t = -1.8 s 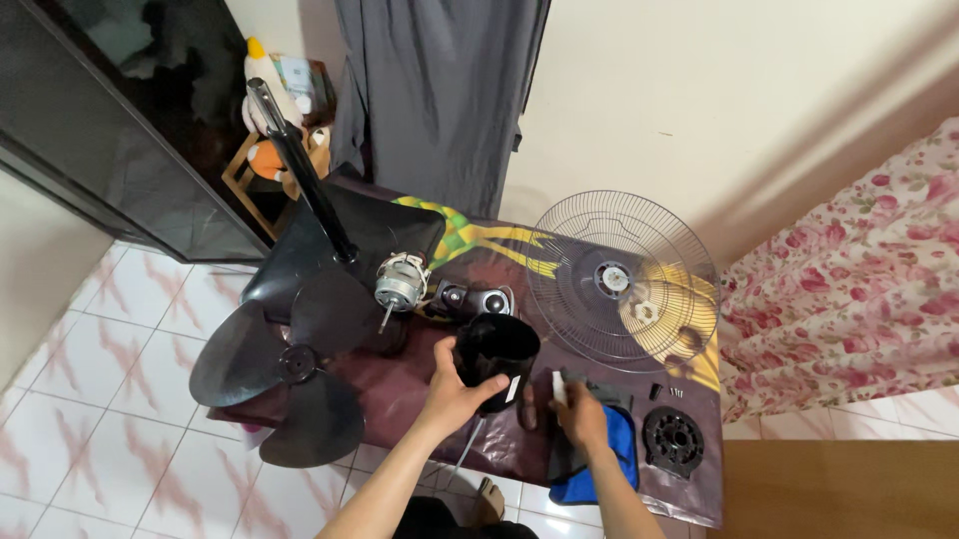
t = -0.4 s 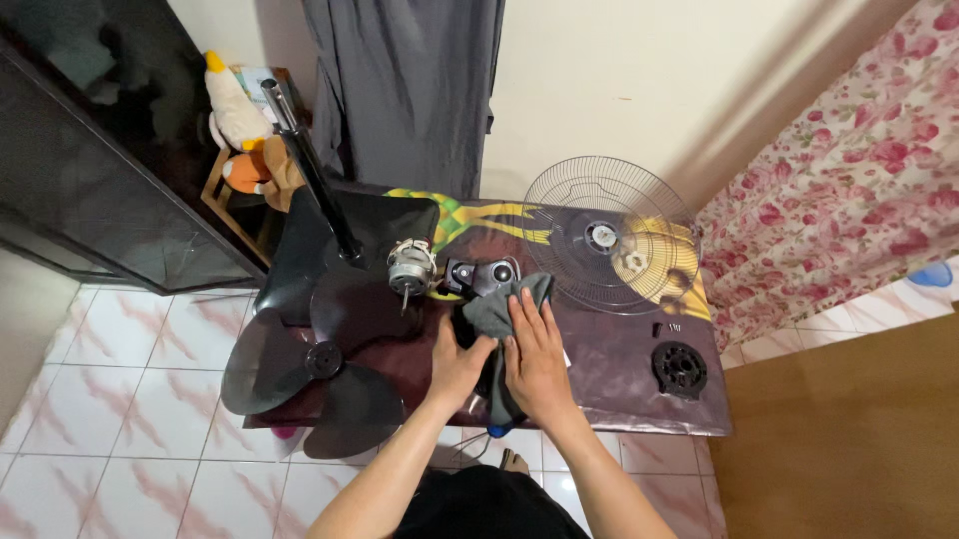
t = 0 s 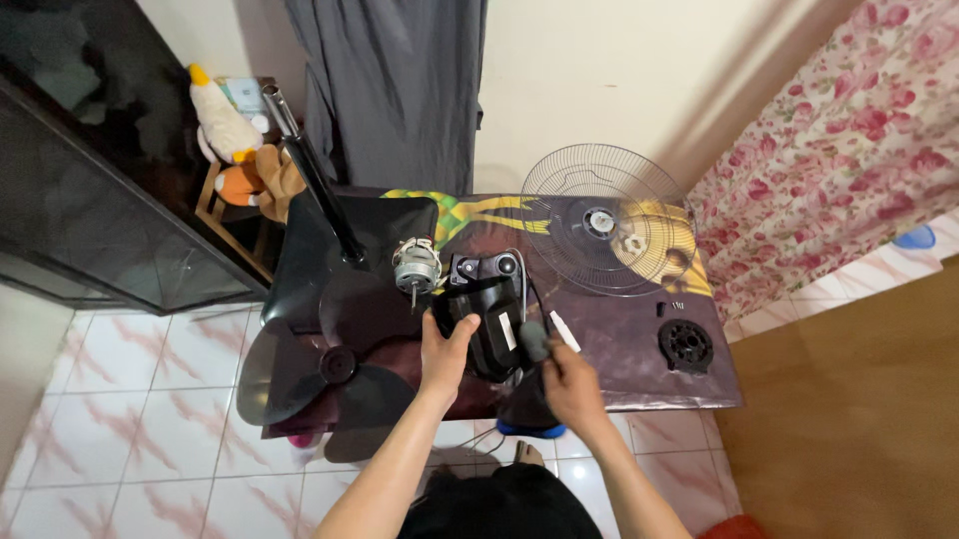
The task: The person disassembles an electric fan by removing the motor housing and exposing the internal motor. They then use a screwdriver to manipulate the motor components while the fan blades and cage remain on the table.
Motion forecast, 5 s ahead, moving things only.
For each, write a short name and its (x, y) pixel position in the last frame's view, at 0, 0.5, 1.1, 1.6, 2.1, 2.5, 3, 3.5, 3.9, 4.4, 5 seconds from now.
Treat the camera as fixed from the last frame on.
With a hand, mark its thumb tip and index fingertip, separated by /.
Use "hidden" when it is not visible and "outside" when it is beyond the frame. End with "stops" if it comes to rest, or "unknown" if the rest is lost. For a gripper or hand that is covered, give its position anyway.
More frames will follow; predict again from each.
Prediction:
black plastic motor housing: (485, 325) (533, 303) (558, 313) (560, 319) (539, 322) (544, 319) (549, 318) (529, 301) (525, 318) (567, 303) (578, 298)
grey and blue cloth: (532, 382) (573, 351) (616, 332) (590, 364) (568, 380) (569, 380) (584, 386) (630, 363) (654, 365) stops
left hand: (472, 319)/(451, 300) (502, 328)/(504, 320) (547, 315)/(507, 289) (531, 318)/(506, 300) (508, 308)/(492, 302) (512, 297)/(494, 293) (514, 302)/(499, 300) (486, 287)/(503, 288) (520, 312)/(478, 310) (544, 342)/(540, 321) (540, 339)/(541, 319)
right hand: (547, 359)/(546, 341) (585, 325)/(593, 306) (617, 328)/(627, 295) (561, 359)/(565, 315) (554, 364)/(546, 331) (552, 357)/(545, 324) (569, 364)/(560, 333) (612, 337)/(611, 316) (556, 377)/(566, 311) (575, 349)/(596, 301) (584, 343)/(610, 295)

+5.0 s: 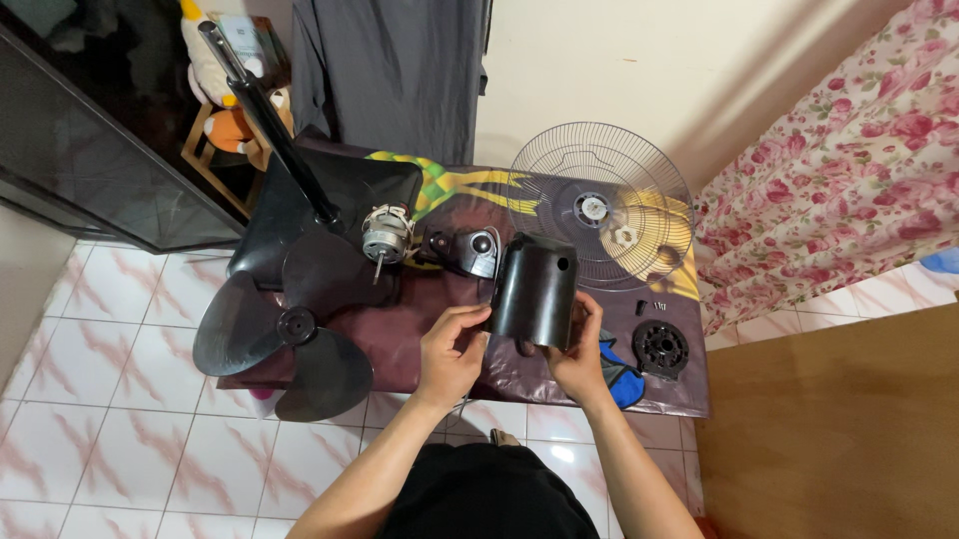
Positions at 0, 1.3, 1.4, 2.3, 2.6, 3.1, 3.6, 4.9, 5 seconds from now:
black plastic motor housing: (533, 292) (518, 330) (519, 330) (510, 346) (511, 346) (530, 338) (540, 340) (539, 367) (530, 352)
left hand: (484, 332)/(487, 311) (532, 347)/(521, 320) (533, 346)/(522, 320) (500, 309)/(494, 285) (502, 310)/(494, 284) (522, 308)/(479, 269) (539, 304)/(512, 277) (555, 353)/(510, 321) (555, 357)/(503, 306)
right hand: (538, 338)/(570, 291) (555, 337)/(542, 335) (557, 338)/(543, 333) (583, 329)/(525, 346) (564, 341)/(526, 358) (581, 317)/(543, 320) (576, 313)/(564, 310) (567, 354)/(558, 334) (563, 353)/(558, 322)

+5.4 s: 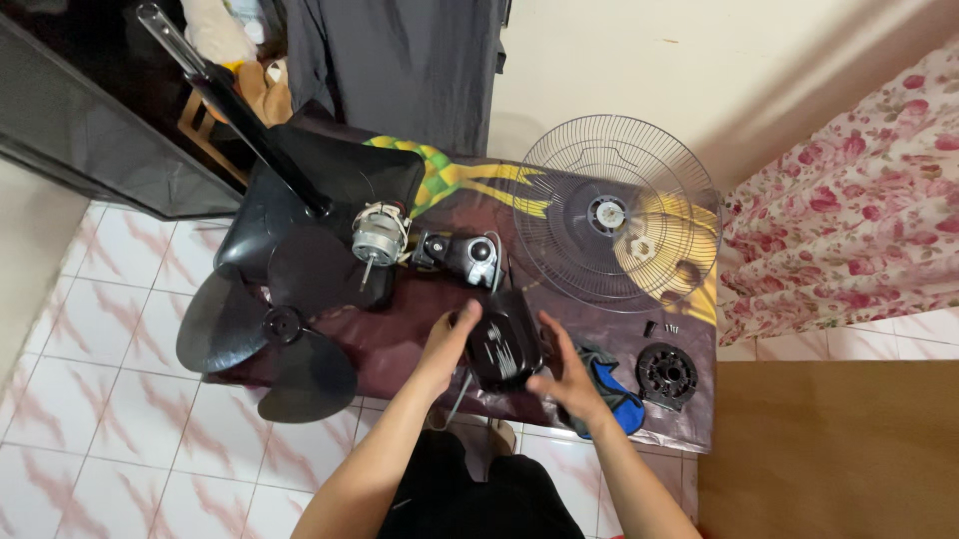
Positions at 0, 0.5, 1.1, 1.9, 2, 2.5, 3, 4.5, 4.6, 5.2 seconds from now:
black plastic motor housing: (503, 340) (474, 254) (473, 171) (466, 183) stops
fan motor with black switch bracket: (382, 237) (382, 237) (382, 237) (391, 229) (392, 232) (397, 243) (467, 259) (468, 290) (464, 290) (456, 285)
screwdriver with dark red handle: (515, 324) (515, 324) (515, 324) (515, 324) (515, 324) (515, 324) (515, 324) (515, 324) (513, 342) (593, 295)
left hand: (476, 306)/(478, 310) (440, 252)/(431, 227) (441, 178)/(452, 193) (380, 228)/(356, 218) (384, 234)/(347, 227) (390, 246)/(367, 249) (406, 271)/(423, 196) (462, 331)/(458, 239) (458, 333)/(455, 241) (444, 329)/(460, 252)
right hand: (528, 385)/(541, 314) (492, 302)/(528, 264) (469, 197)/(482, 130) (436, 259)/(441, 207) (429, 270)/(433, 211) (429, 275)/(435, 240) (443, 304)/(458, 267) (517, 334)/(528, 296) (508, 340)/(527, 320) (581, 292)/(600, 273)

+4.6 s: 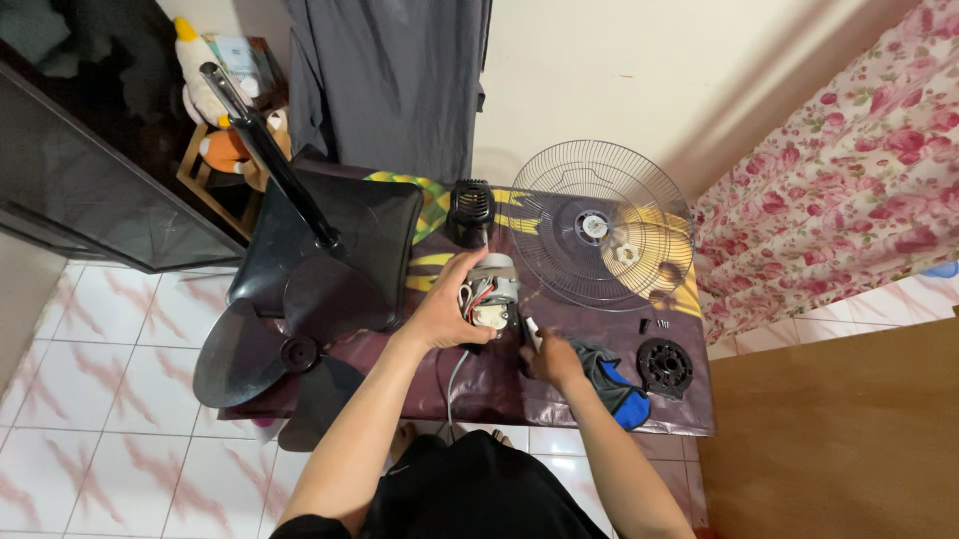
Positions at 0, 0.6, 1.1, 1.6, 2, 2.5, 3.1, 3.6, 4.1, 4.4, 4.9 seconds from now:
fan motor with black switch bracket: (490, 296) (485, 291) (481, 287) (482, 290) (483, 289) (482, 289) (480, 280) stops
screwdriver with dark red handle: (527, 349) (609, 291) (613, 263) (583, 260) (583, 260) (582, 258) (551, 224) (556, 196) (547, 194) (545, 194) (557, 202)
right hand: (522, 349)/(538, 329) (595, 291)/(611, 272) (655, 253)/(672, 229) (610, 251)/(628, 223) (609, 251)/(627, 223) (612, 250)/(631, 219) (568, 209)/(577, 158) (536, 211)/(559, 176) (528, 215)/(541, 165) (532, 202)/(536, 187) (550, 206)/(547, 188)

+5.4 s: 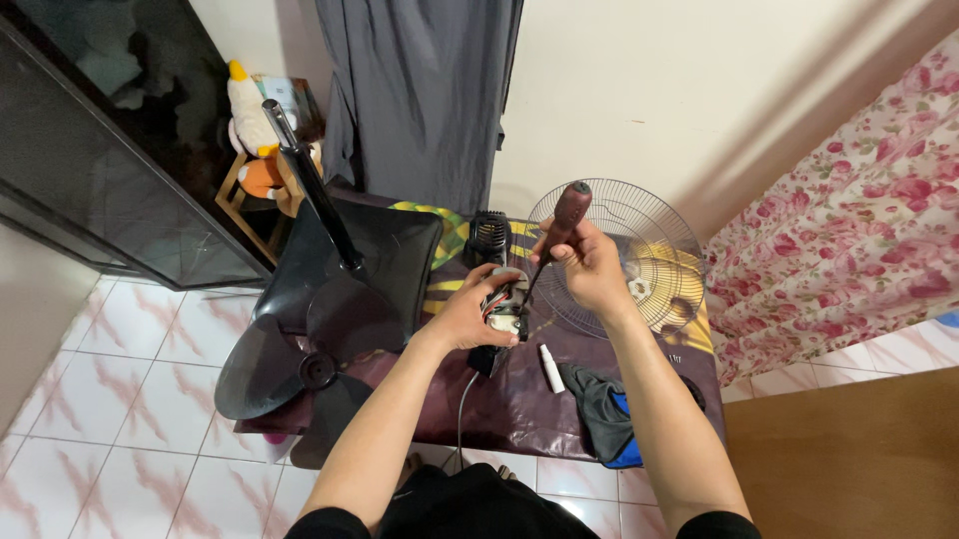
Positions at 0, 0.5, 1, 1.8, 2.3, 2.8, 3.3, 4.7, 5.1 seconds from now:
fan motor with black switch bracket: (505, 307) (508, 310) (512, 310) (510, 310) (510, 309) (512, 311) (511, 311) (499, 286) (499, 283)
screwdriver with dark red handle: (559, 234) (559, 241) (566, 238) (565, 239) (564, 236) (567, 232) (572, 237) (586, 349) (580, 348)
left hand: (513, 344)/(517, 274) (517, 345)/(522, 277) (518, 348)/(527, 279) (516, 346)/(522, 276) (518, 344)/(523, 275) (520, 347)/(525, 276) (520, 346)/(524, 275) (512, 315)/(501, 253) (513, 309)/(500, 249)
right hand: (550, 245)/(547, 225) (549, 247)/(559, 226) (556, 249)/(565, 232) (554, 253)/(561, 233) (555, 253)/(571, 224) (553, 253)/(574, 218) (554, 248)/(579, 216) (583, 359)/(581, 345) (578, 358)/(580, 342)

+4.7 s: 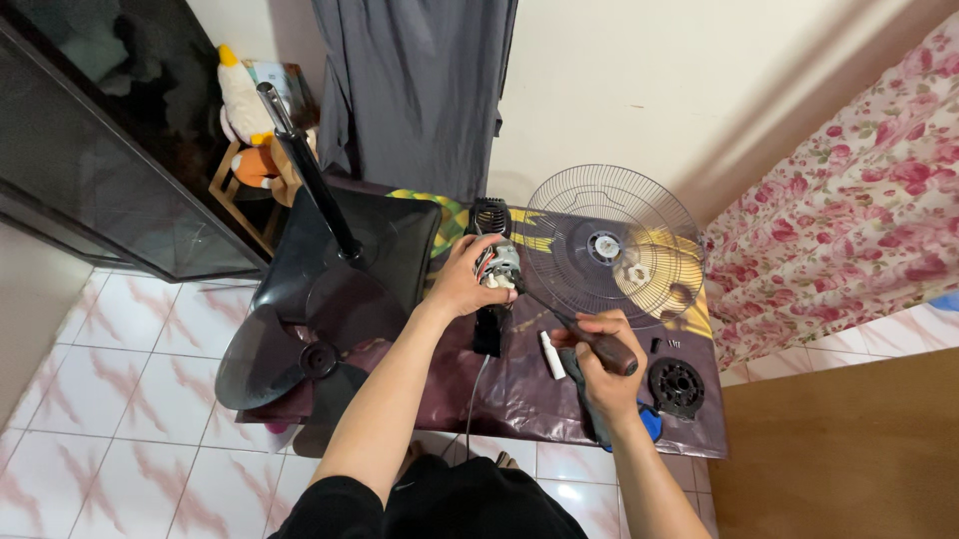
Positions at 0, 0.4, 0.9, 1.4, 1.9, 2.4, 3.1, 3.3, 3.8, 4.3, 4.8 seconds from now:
fan motor with black switch bracket: (498, 271) (497, 268) (495, 263) (493, 259) (492, 256) stops
screwdriver with dark red handle: (584, 332) (579, 331) (575, 320) (574, 319) (565, 319) (561, 317) (563, 307) (561, 309) (554, 319) (558, 310) (559, 307)
left hand: (511, 299)/(499, 238) (512, 294)/(497, 234) (511, 283)/(492, 226) (509, 280)/(486, 227) (506, 280)/(483, 225) (514, 277)/(485, 224) (510, 272)/(483, 221) (510, 274)/(484, 223) (511, 274)/(484, 222) (512, 276)/(483, 222) (507, 274)/(475, 221)
right hand: (582, 342)/(580, 327) (577, 341)/(579, 325) (577, 341)/(598, 322) (582, 338)/(607, 331) (576, 346)/(599, 328) (562, 342)/(580, 325) (565, 340)/(578, 316) (574, 337)/(580, 314) (555, 339)/(570, 317) (567, 337)/(580, 312) (567, 342)/(580, 319)

